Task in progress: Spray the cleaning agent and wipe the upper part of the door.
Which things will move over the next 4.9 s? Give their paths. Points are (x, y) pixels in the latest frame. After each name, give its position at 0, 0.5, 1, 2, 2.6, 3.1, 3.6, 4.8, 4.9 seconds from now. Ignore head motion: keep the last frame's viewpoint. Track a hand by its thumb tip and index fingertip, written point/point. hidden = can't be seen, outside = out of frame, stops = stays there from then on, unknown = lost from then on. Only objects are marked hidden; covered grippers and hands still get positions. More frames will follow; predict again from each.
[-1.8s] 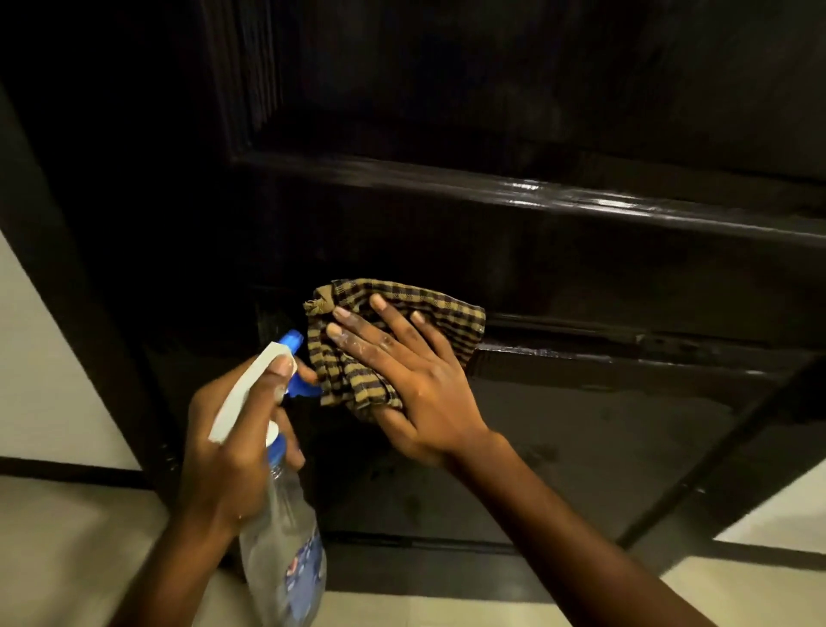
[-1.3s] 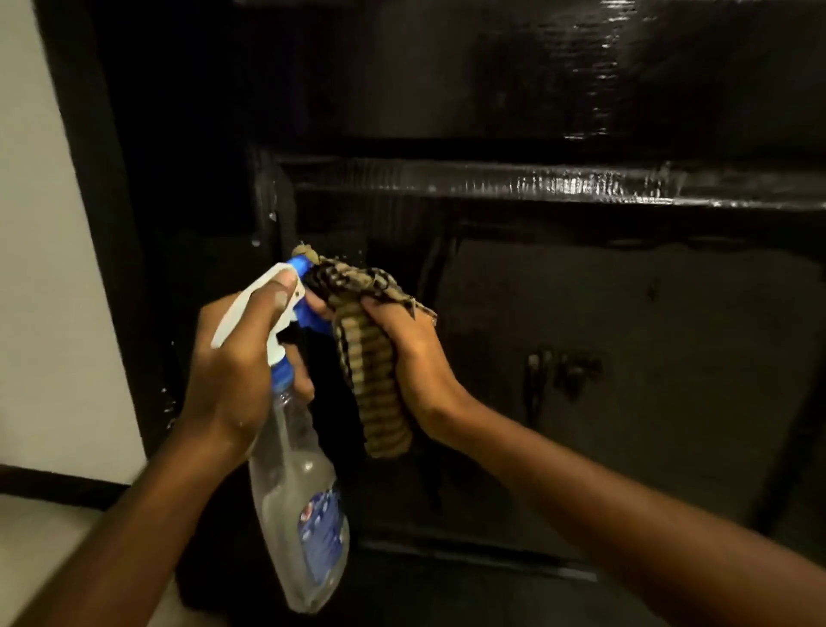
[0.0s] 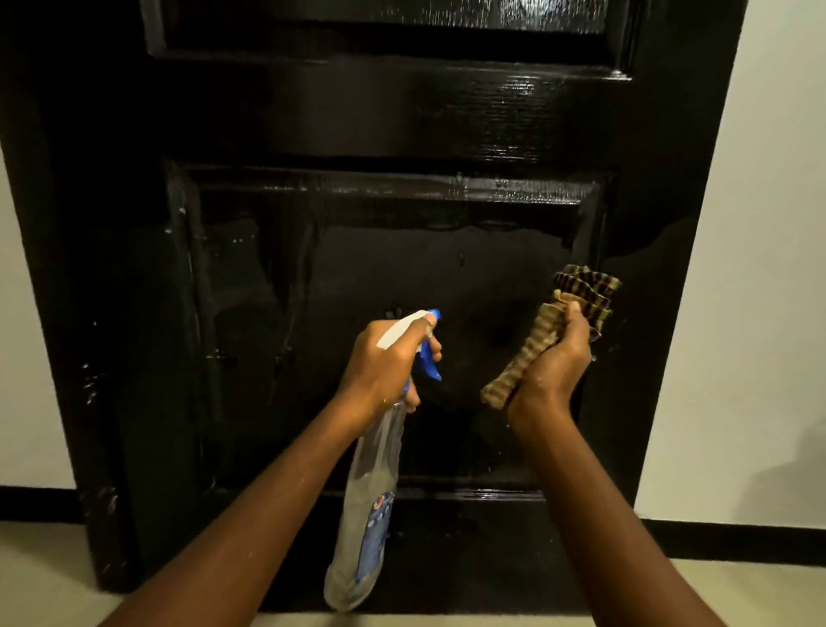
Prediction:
clear spray bottle with white and blue trigger: (374, 468) (365, 435) (328, 387) (236, 383) (108, 413) (86, 434) (112, 435) (370, 414) (380, 410)
checkered cloth: (558, 323) (534, 233) (530, 217) (421, 195) (220, 196) (219, 294) (229, 253) (559, 259) (554, 304)
left hand: (426, 314)/(436, 356) (400, 292)/(410, 331) (357, 251)/(373, 288) (247, 243)/(276, 275) (121, 264)/(159, 298) (92, 287)/(142, 314) (132, 288)/(164, 318) (395, 288)/(412, 321) (409, 285)/(423, 320)
right hand: (568, 303)/(548, 297) (495, 244)/(515, 202) (491, 234)/(521, 187) (400, 218)/(399, 177) (190, 233)/(186, 187) (213, 328)/(199, 304) (210, 291)/(191, 242) (525, 286)/(553, 240) (523, 321)/(545, 276)

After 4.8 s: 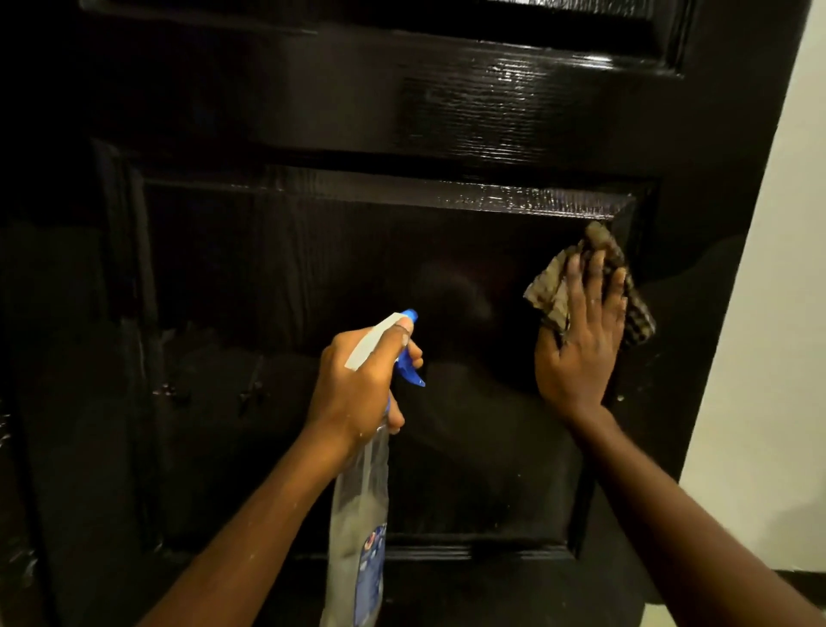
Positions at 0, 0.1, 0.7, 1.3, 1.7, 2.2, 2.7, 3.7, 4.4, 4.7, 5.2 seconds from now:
clear spray bottle with white and blue trigger: (361, 489) (375, 483) (400, 474) (476, 473) (494, 487) (507, 508) (498, 532) (370, 591) (244, 623) outside outside
checkered cloth: (590, 284) (581, 337) (602, 278) (656, 282) (715, 305) (704, 382) (674, 409) (567, 373) (459, 385) (471, 420) (358, 466)
left hand: (396, 320)/(416, 362) (415, 317)/(431, 361) (438, 316)/(453, 357) (526, 311)/(533, 357) (535, 331)/(548, 374) (543, 356)/(556, 395) (534, 383)/(546, 422) (429, 430)/(436, 474) (286, 474)/(315, 494) (286, 489)/(305, 522) (224, 486)/(253, 507)
right hand: (547, 314)/(582, 261) (543, 355)/(571, 304) (565, 300)/(595, 254) (612, 296)/(655, 250) (694, 286)/(754, 271) (687, 360)/(742, 360) (646, 399)/(694, 375) (531, 368)/(584, 340) (424, 409)/(451, 360) (439, 445)/(455, 392) (340, 505)/(318, 456)

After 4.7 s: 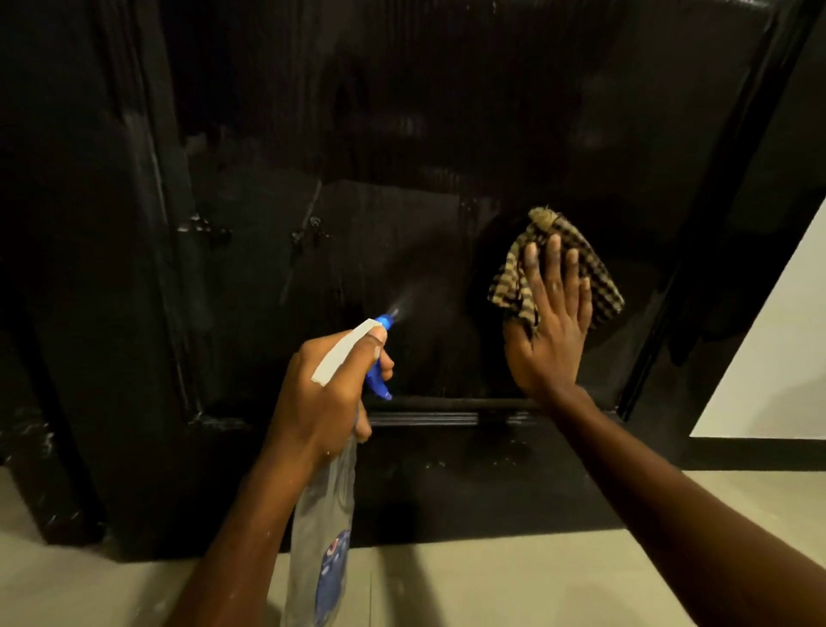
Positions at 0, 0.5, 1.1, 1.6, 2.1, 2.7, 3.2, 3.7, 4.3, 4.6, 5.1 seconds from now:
clear spray bottle with white and blue trigger: (325, 491) (278, 488) (243, 481) (203, 469) (159, 473) (141, 494) (84, 488) (91, 498) (95, 495) (135, 492) (162, 499)
checkered cloth: (555, 274) (421, 329) (399, 315) (353, 162) (371, 192) (362, 193) (231, 260) (214, 150) (242, 202) (379, 301) (348, 336)
left hand: (373, 330)/(389, 370) (304, 320)/(334, 350) (265, 313)/(301, 344) (218, 302)/(250, 337) (157, 303)/(202, 327) (150, 316)/(189, 353) (76, 302)/(119, 331) (85, 317)/(145, 336) (90, 315)/(151, 338) (132, 317)/(179, 347) (177, 326)/(216, 356)
right hand: (512, 306)/(539, 243) (401, 370)/(378, 317) (377, 357)/(354, 301) (308, 220)/(313, 135) (330, 240)/(323, 167) (323, 243)/(319, 169) (213, 311)/(184, 253) (170, 210)/(167, 153) (217, 267)/(181, 186) (366, 341)/(327, 287) (347, 374)/(303, 323)

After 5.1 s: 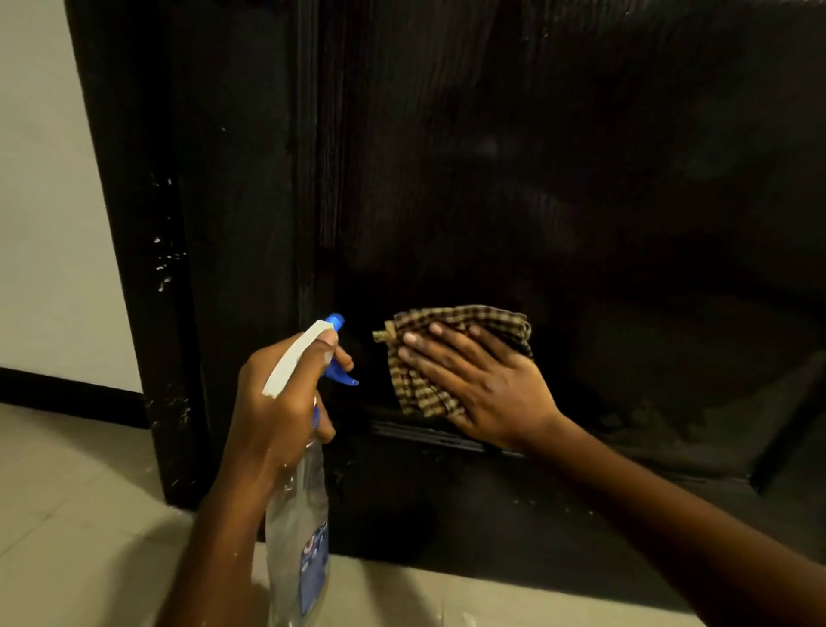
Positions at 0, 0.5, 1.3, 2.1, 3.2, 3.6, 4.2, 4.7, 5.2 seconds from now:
clear spray bottle with white and blue trigger: (298, 489) (249, 513) (279, 484) (374, 496) (593, 535) (653, 523) (696, 524) (767, 564) (727, 551)
checkered cloth: (454, 356) (442, 230) (451, 313) (519, 399) (792, 411) (782, 417) (788, 425) outside outside
left hand: (323, 330)/(348, 362) (282, 355)/(303, 392) (293, 337)/(320, 365) (405, 350)/(421, 386) (627, 383)/(630, 421) (698, 372)/(693, 417) (736, 384)/(731, 426) outside (801, 422)/(786, 466)
right hand: (447, 393)/(414, 338) (397, 283)/(403, 205) (410, 356)/(414, 288) (482, 429)/(488, 374) (742, 402)/(809, 367) (740, 428)/(784, 389) (759, 435)/(796, 396) outside (818, 416)/outside

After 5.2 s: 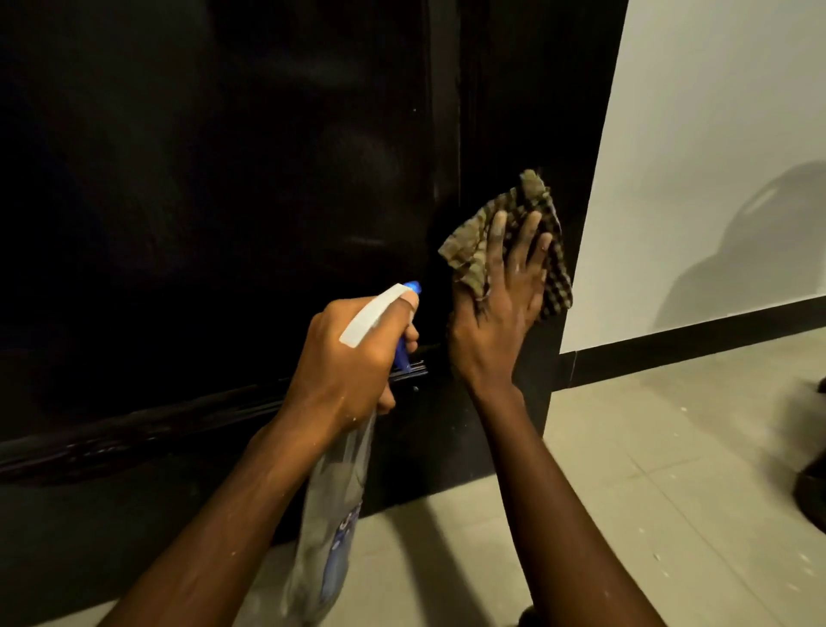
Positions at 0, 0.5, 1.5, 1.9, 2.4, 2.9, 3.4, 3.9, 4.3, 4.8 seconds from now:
clear spray bottle with white and blue trigger: (342, 465) (342, 466) (344, 487) (320, 498) (257, 526) (166, 572) outside outside outside outside
checkered cloth: (510, 246) (526, 326) (528, 429) (475, 390) (397, 403) (411, 398) (389, 401) (428, 392) (281, 439) (285, 426)
left hand: (406, 289)/(414, 340) (406, 300)/(416, 348) (397, 327)/(411, 370) (369, 335)/(385, 374) (305, 353)/(327, 393) (228, 375)/(257, 416) (128, 414)/(177, 448) (25, 465)/(88, 482) (38, 453)/(104, 474) outside
right hand: (466, 270)/(508, 216) (490, 311)/(551, 301) (540, 408)/(553, 418) (434, 395)/(476, 361) (357, 416)/(407, 373) (362, 412)/(413, 373) (366, 408)/(384, 367) (400, 404)/(432, 366) (256, 470)/(253, 411) (262, 463)/(257, 402)

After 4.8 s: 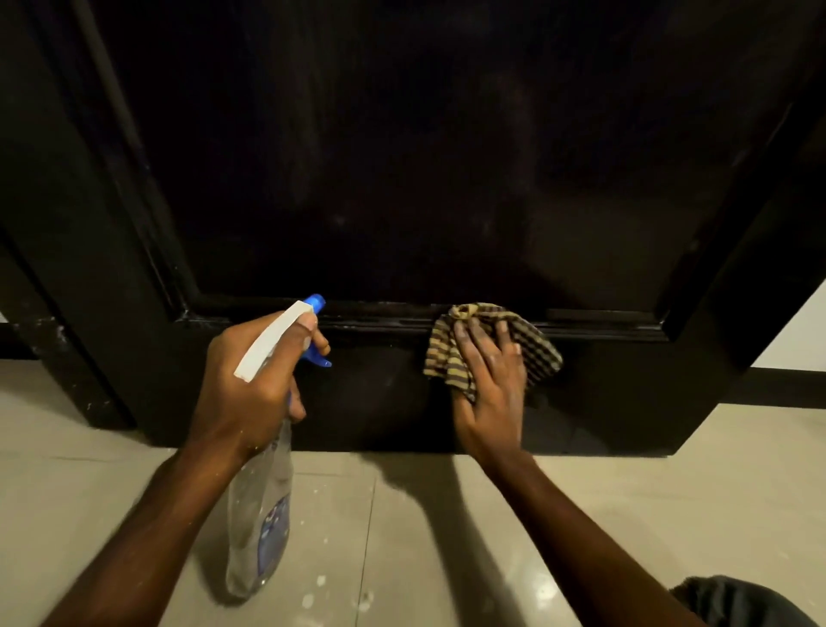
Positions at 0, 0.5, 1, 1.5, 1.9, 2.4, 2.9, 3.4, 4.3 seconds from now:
clear spray bottle with white and blue trigger: (262, 459) (242, 471) (186, 474) (158, 471) (93, 474) (38, 463) outside outside outside
checkered cloth: (488, 349) (511, 350) (334, 340) (382, 342) (307, 339) (230, 323) (196, 199) outside (1, 1)
left hand: (301, 314)/(324, 344) (282, 333)/(307, 358) (214, 333)/(243, 352) (169, 327)/(206, 343) (87, 329)/(133, 346) (9, 310)/(68, 330) outside/(11, 289) outside outside
right hand: (460, 374)/(468, 322) (487, 376)/(487, 327) (322, 376)/(302, 322) (365, 381)/(344, 322) (300, 379)/(276, 322) (222, 358)/(204, 310) (187, 254)/(164, 204) (113, 53)/outside (30, 89)/outside

